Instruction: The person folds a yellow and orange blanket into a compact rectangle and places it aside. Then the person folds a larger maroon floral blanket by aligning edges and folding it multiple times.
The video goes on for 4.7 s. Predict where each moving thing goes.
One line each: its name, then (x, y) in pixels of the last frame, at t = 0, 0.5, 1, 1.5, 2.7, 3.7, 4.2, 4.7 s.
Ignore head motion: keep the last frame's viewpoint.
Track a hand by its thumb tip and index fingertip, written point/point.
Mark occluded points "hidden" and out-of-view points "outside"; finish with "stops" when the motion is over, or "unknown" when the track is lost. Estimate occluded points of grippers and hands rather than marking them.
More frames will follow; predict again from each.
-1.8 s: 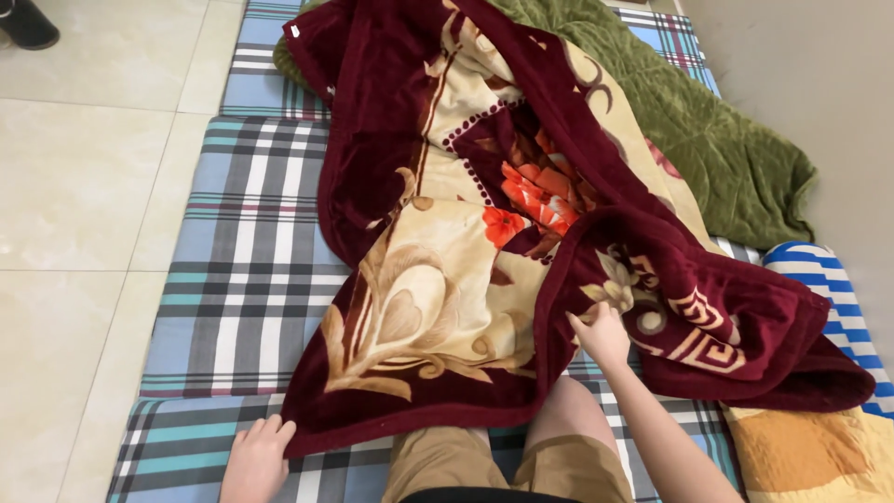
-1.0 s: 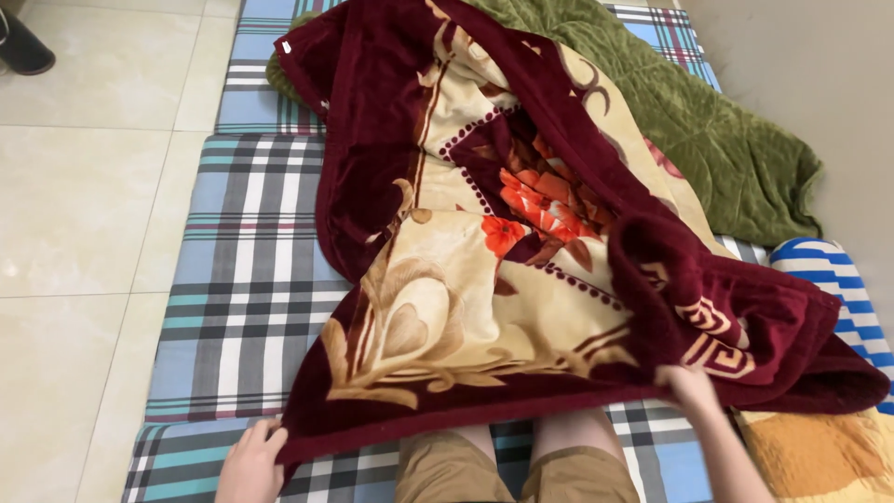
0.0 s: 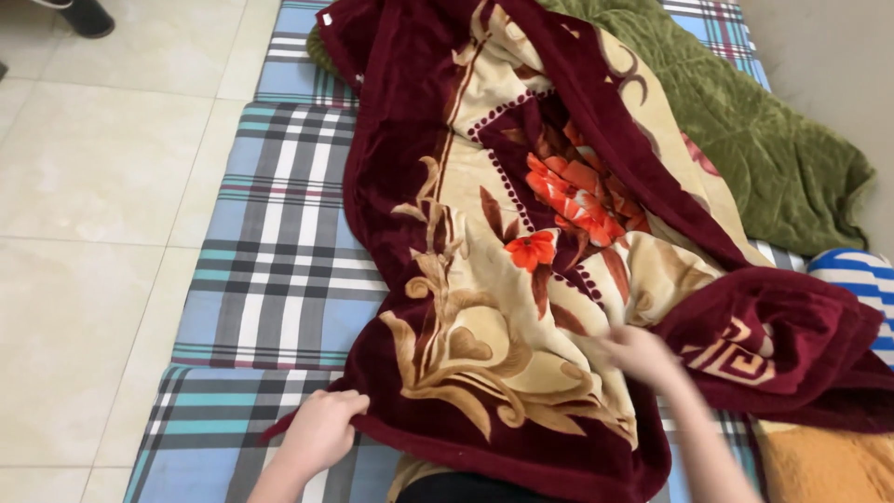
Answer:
maroon floral blanket: (559, 231) (551, 230) (549, 235) (547, 228) (533, 245) (532, 201) (537, 198) (526, 174)
left hand: (331, 423)/(355, 426) (369, 405)/(390, 403) (332, 363)/(353, 350) (367, 365)/(368, 391) (355, 406)/(348, 395) (288, 326)/(281, 350) (319, 310)/(295, 310) (392, 215)/(365, 203)
right hand: (595, 340)/(599, 352) (407, 444)/(394, 392) (418, 418)/(410, 410) (415, 414)/(408, 406) (377, 373)/(323, 350) (369, 351)/(349, 335) (476, 287)/(483, 255) (484, 267)/(496, 253)

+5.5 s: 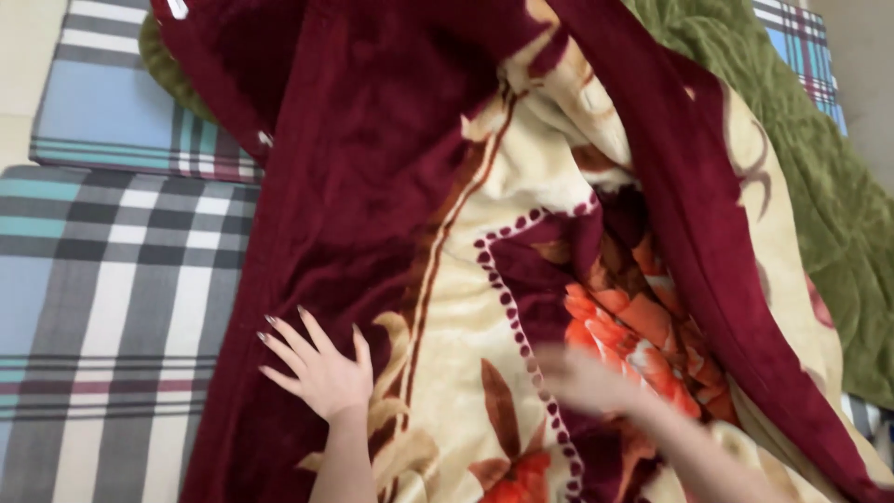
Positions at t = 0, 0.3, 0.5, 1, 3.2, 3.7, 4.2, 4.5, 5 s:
maroon floral blanket: (545, 279) (522, 244) (511, 243) (481, 229) (605, 386) (658, 427) outside outside outside
left hand: (354, 331)/(300, 310) (353, 332)/(302, 309) (350, 332)/(300, 309) (362, 351)/(298, 311) (350, 417)/(334, 388) outside/(413, 484) outside unknown
right hand: (537, 384)/(524, 371) (525, 90)/(540, 31) (489, 72)/outside (491, 269)/(473, 265) (511, 470)/(513, 396) outside outside outside outside

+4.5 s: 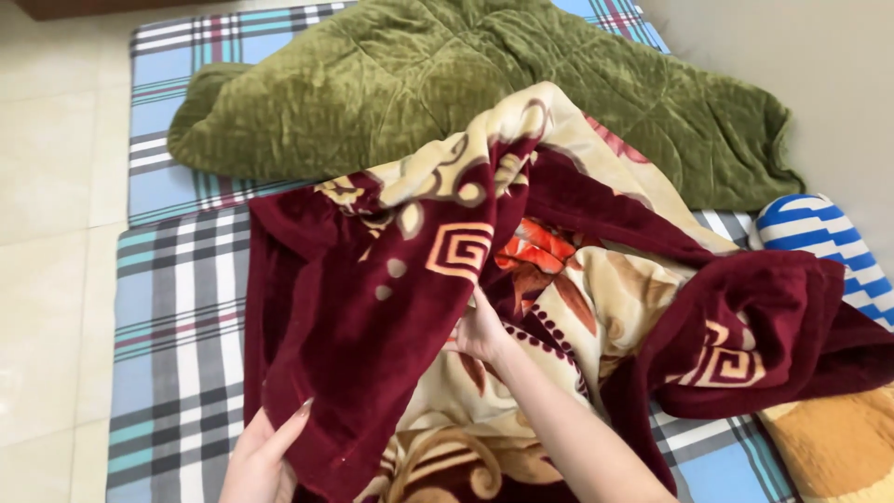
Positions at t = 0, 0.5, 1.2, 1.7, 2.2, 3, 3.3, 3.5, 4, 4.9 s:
maroon floral blanket: (503, 286) (520, 359) (509, 383) (486, 389) (483, 392) (469, 427) (466, 423) (460, 433) (448, 457) (444, 467)
left hand: (307, 404)/(311, 370) (309, 500)/(307, 455) outside outside outside outside outside outside outside outside
right hand: (474, 277)/(441, 296) (500, 323)/(505, 314) outside outside outside outside outside outside outside outside

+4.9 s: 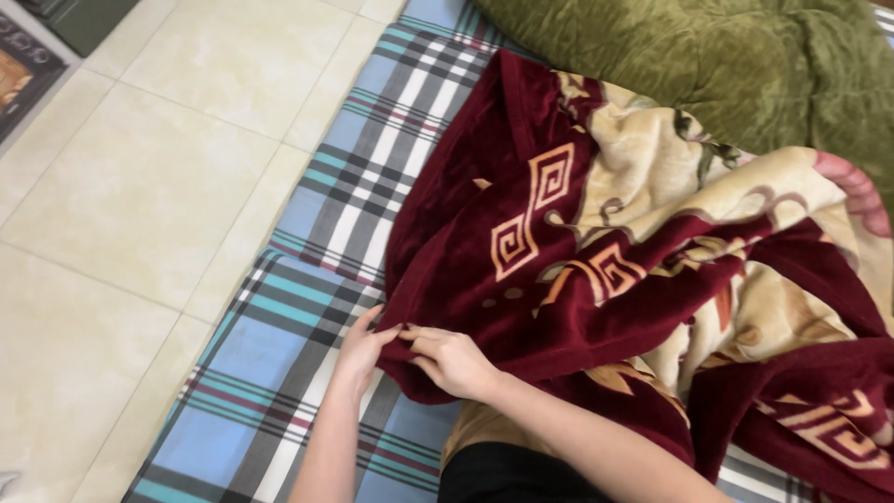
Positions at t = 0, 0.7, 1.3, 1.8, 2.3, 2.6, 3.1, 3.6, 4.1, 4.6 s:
maroon floral blanket: (629, 265) (662, 269) (687, 263) (644, 263) (672, 278) (660, 294) (693, 276) (698, 281) (686, 290) (702, 305)
left hand: (408, 324)/(384, 306) (396, 309)/(387, 284) (361, 263)/(357, 231) unknown
right hand: (412, 358)/(414, 359) (663, 312)/(671, 314) (759, 314)/(760, 310) (694, 409)/(703, 414) (738, 365)/(727, 380) (887, 355)/outside (829, 379)/outside (889, 461)/outside outside outside

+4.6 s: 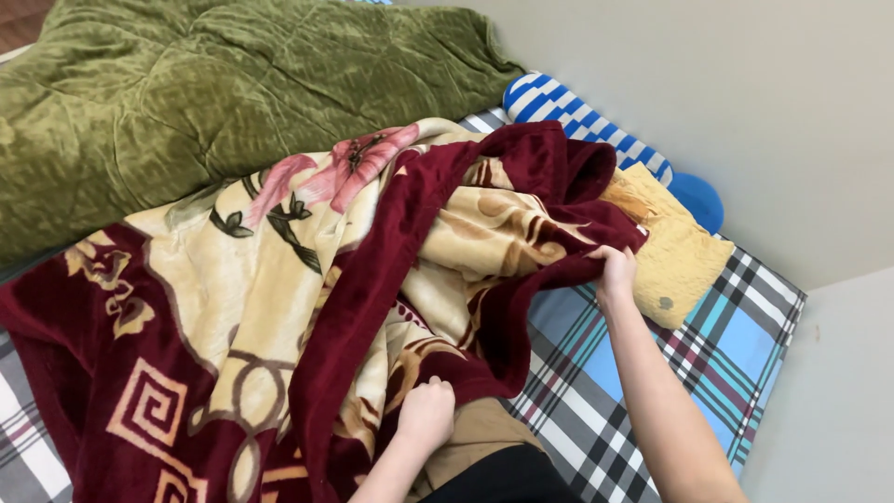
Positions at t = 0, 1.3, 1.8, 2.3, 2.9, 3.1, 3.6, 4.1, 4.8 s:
maroon floral blanket: (335, 293) (357, 294) (354, 291) (349, 282) (360, 288) (376, 292) (399, 272) (412, 244) (444, 231)
left hand: (439, 410)/(441, 401) (386, 390)/(377, 370) (312, 388)/(277, 388) (287, 385)/(289, 384) (451, 467)/(436, 458) (462, 469)/(441, 449) (514, 370)/(485, 361) (507, 388)/(488, 347) (513, 366)/(493, 335)
right hand: (591, 257)/(607, 245) (731, 312)/(741, 312) (464, 257)/(465, 252) (409, 239)/(415, 243) (621, 274)/(621, 267) (591, 313)/(591, 303) (588, 303)/(600, 327) (550, 197)/(582, 190) (642, 201)/(654, 187)

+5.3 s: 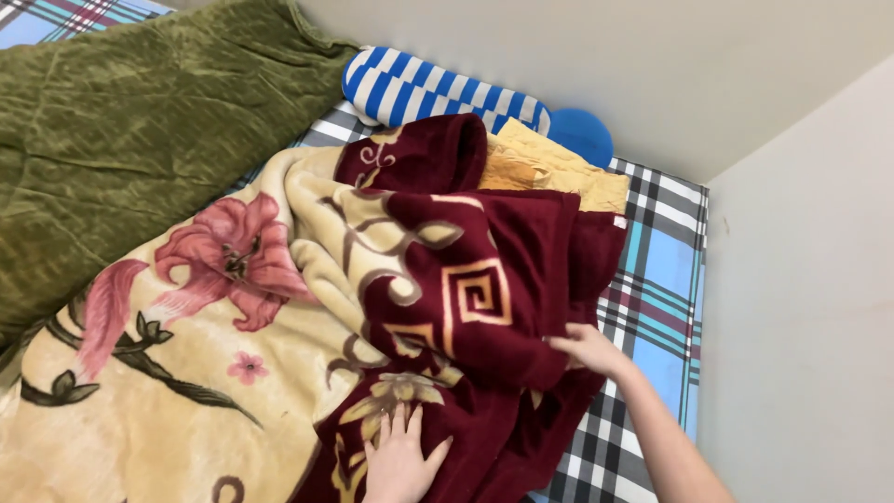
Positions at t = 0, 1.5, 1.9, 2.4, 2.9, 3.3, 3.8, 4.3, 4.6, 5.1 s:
maroon floral blanket: (307, 335) (338, 309) (343, 302) (342, 309) (341, 309) (340, 307) (304, 330) (273, 355) (270, 348) (265, 333)
left hand: (449, 438)/(418, 407) (448, 429)/(416, 402) (446, 414)/(415, 388) (443, 408)/(413, 384) (443, 406)/(413, 385) (440, 402)/(414, 384) (448, 298)/(442, 323) (438, 370)/(410, 361) (429, 376)/(410, 369) (413, 391)/(399, 379)
right hand: (549, 339)/(550, 342) (620, 254)/(626, 266) (634, 214)/(639, 212) (606, 232)/(621, 236) (600, 240)/(616, 250) (599, 249)/(605, 245) (485, 354)/(512, 354) (419, 447)/(440, 431) (461, 419)/(452, 405) (445, 233)/(457, 239)

